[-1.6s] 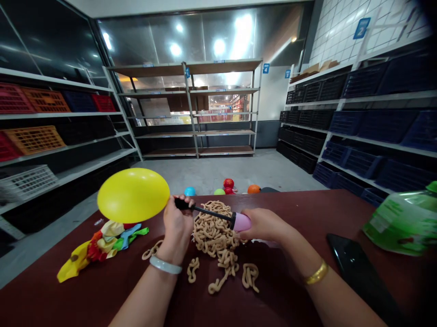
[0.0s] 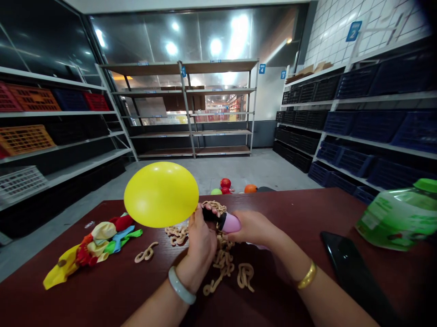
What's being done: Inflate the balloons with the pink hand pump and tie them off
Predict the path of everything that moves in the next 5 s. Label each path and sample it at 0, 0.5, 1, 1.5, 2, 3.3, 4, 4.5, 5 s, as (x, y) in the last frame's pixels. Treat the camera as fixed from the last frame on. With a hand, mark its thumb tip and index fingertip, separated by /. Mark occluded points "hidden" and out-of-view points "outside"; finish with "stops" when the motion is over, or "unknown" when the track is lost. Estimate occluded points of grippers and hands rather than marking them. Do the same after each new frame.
yellow balloon: (161, 194) (126, 193) (165, 192) (165, 195) (169, 192) (188, 183) (225, 186) (234, 177) (153, 174)
pink hand pump: (231, 223) (236, 221) (231, 223) (228, 224) (229, 224) (264, 221) (286, 239) stops
left hand: (203, 203)/(205, 207) (170, 193)/(170, 198) (205, 202)/(205, 206) (199, 202)/(201, 205) (199, 203)/(199, 203) (205, 203)/(203, 211) (230, 218)/(226, 230) (232, 216)/(231, 221) (175, 193)/(177, 196)
right hand: (226, 240)/(230, 225) (233, 238)/(238, 226) (226, 238)/(230, 223) (227, 233)/(217, 212) (227, 231)/(219, 213) (255, 221)/(255, 209) (228, 217)/(224, 218) (229, 204)/(232, 211) (195, 199)/(197, 201)

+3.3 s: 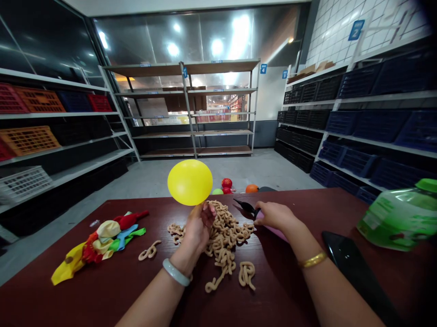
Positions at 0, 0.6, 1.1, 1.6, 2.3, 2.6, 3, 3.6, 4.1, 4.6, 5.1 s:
yellow balloon: (190, 183) (227, 186) (236, 177) (156, 174) (160, 184) (188, 184) (203, 182) (211, 181) (210, 176) (241, 186) (195, 183)
pink hand pump: (265, 221) (252, 228) stops
short piece of tan yarn: hidden hidden hidden hidden (208, 192) (211, 205) (208, 206) (203, 206) (199, 207) (207, 211) (202, 203)
left hand: (207, 203)/(205, 211) (232, 217)/(227, 229) (234, 215)/(233, 220) (178, 192)/(179, 195) (181, 193)/(183, 197) (200, 198)/(200, 201) (210, 204)/(211, 203) (211, 203)/(211, 206) (213, 208)/(210, 206) (218, 216)/(213, 214) (206, 200)/(204, 206)
right hand: (257, 221)/(256, 208) (229, 216)/(226, 218) (231, 203)/(233, 210) (197, 199)/(199, 201) (203, 173)/(206, 175) (208, 197)/(203, 197) (211, 210)/(208, 210) (214, 208)/(212, 210) (214, 197)/(215, 208) (210, 211)/(206, 212) (210, 199)/(210, 204)

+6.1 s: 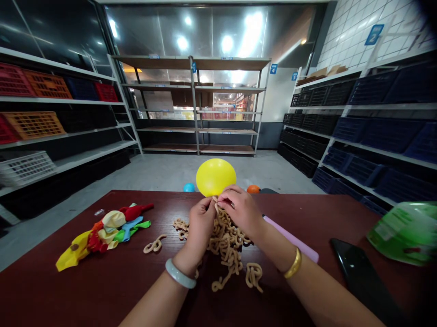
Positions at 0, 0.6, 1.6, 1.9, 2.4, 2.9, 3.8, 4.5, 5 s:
yellow balloon: (216, 177) (217, 176) (215, 172) (215, 179) (214, 173) (215, 177) (211, 170) (208, 171) (206, 172)

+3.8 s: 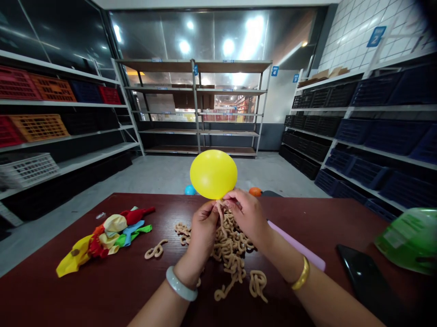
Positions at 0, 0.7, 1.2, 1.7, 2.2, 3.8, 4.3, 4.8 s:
short piece of tan yarn: (220, 211) (221, 211) (224, 210) (239, 213) (224, 209) hidden hidden hidden
red balloon: (135, 216) (135, 216) (135, 216) (135, 216) (135, 216) (135, 216) (135, 216) (169, 201)
left hand: (221, 205)/(224, 203) (220, 203)/(223, 205) (223, 206)/(226, 210) (235, 212)/(237, 220) (223, 207)/(226, 206) (199, 198)/(206, 193) (174, 193)/(179, 189) (181, 199)/(195, 212)
right hand: (226, 201)/(225, 202) (224, 199)/(228, 202) (224, 201)/(227, 202) (236, 196)/(240, 195) (222, 205)/(223, 206) unknown

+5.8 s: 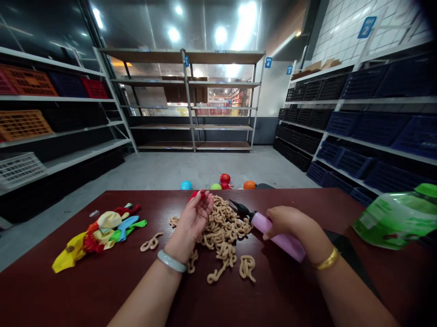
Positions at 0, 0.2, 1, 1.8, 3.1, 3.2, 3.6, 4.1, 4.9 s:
pink hand pump: (262, 223) (258, 210) (234, 211) (235, 210) (234, 212) (234, 212) (234, 214) (233, 215) (229, 213)
red balloon: (198, 194) (192, 192) (180, 194) (187, 193) (187, 193) (187, 192) (185, 192) (188, 194) (180, 194)
left hand: (200, 194)/(202, 191) (195, 193)/(196, 189) (184, 190)/(186, 189) (195, 189)/(200, 187) (201, 191)/(208, 188) (198, 189)/(207, 186) (201, 190)/(205, 191) (203, 190)/(207, 193) (198, 185)/(199, 191)
right hand: (268, 237)/(270, 226) (265, 222)/(265, 213) (235, 221)/(236, 209) (237, 219)/(236, 203) (235, 225)/(233, 209) unknown

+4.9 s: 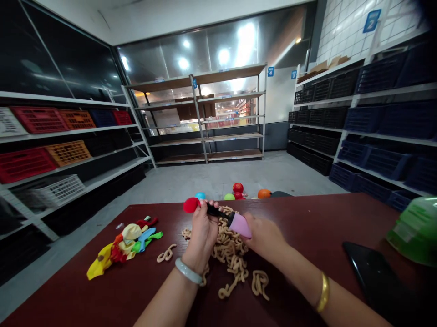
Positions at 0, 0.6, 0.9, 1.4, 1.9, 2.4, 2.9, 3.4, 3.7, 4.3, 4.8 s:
pink hand pump: (240, 224) (251, 221) (249, 224) (245, 226) (253, 229) (245, 227) (252, 229) (242, 229) (247, 229) (246, 230) (252, 227)
red balloon: (191, 205) (186, 198) (199, 197) (181, 197) (171, 199) (193, 197) (169, 200) (195, 199) (167, 198) (194, 202) (159, 203)
left hand: (206, 197)/(207, 203) (202, 194)/(205, 200) (216, 198)/(220, 203) (201, 195)/(202, 202) (195, 195)/(195, 201) (216, 198)/(216, 206) (192, 196)/(191, 203) (218, 201)/(219, 210) (190, 196)/(190, 203) (221, 205)/(223, 214) (188, 196)/(190, 203)
right hand: (243, 235)/(245, 222) (250, 231)/(257, 221) (246, 235)/(253, 223) (246, 235)/(248, 223) (253, 243)/(253, 231) (242, 237)/(247, 227) (251, 241)/(253, 231) (243, 240)/(246, 230) (246, 239)/(250, 230) (239, 240)/(249, 231) (249, 238)/(254, 228)

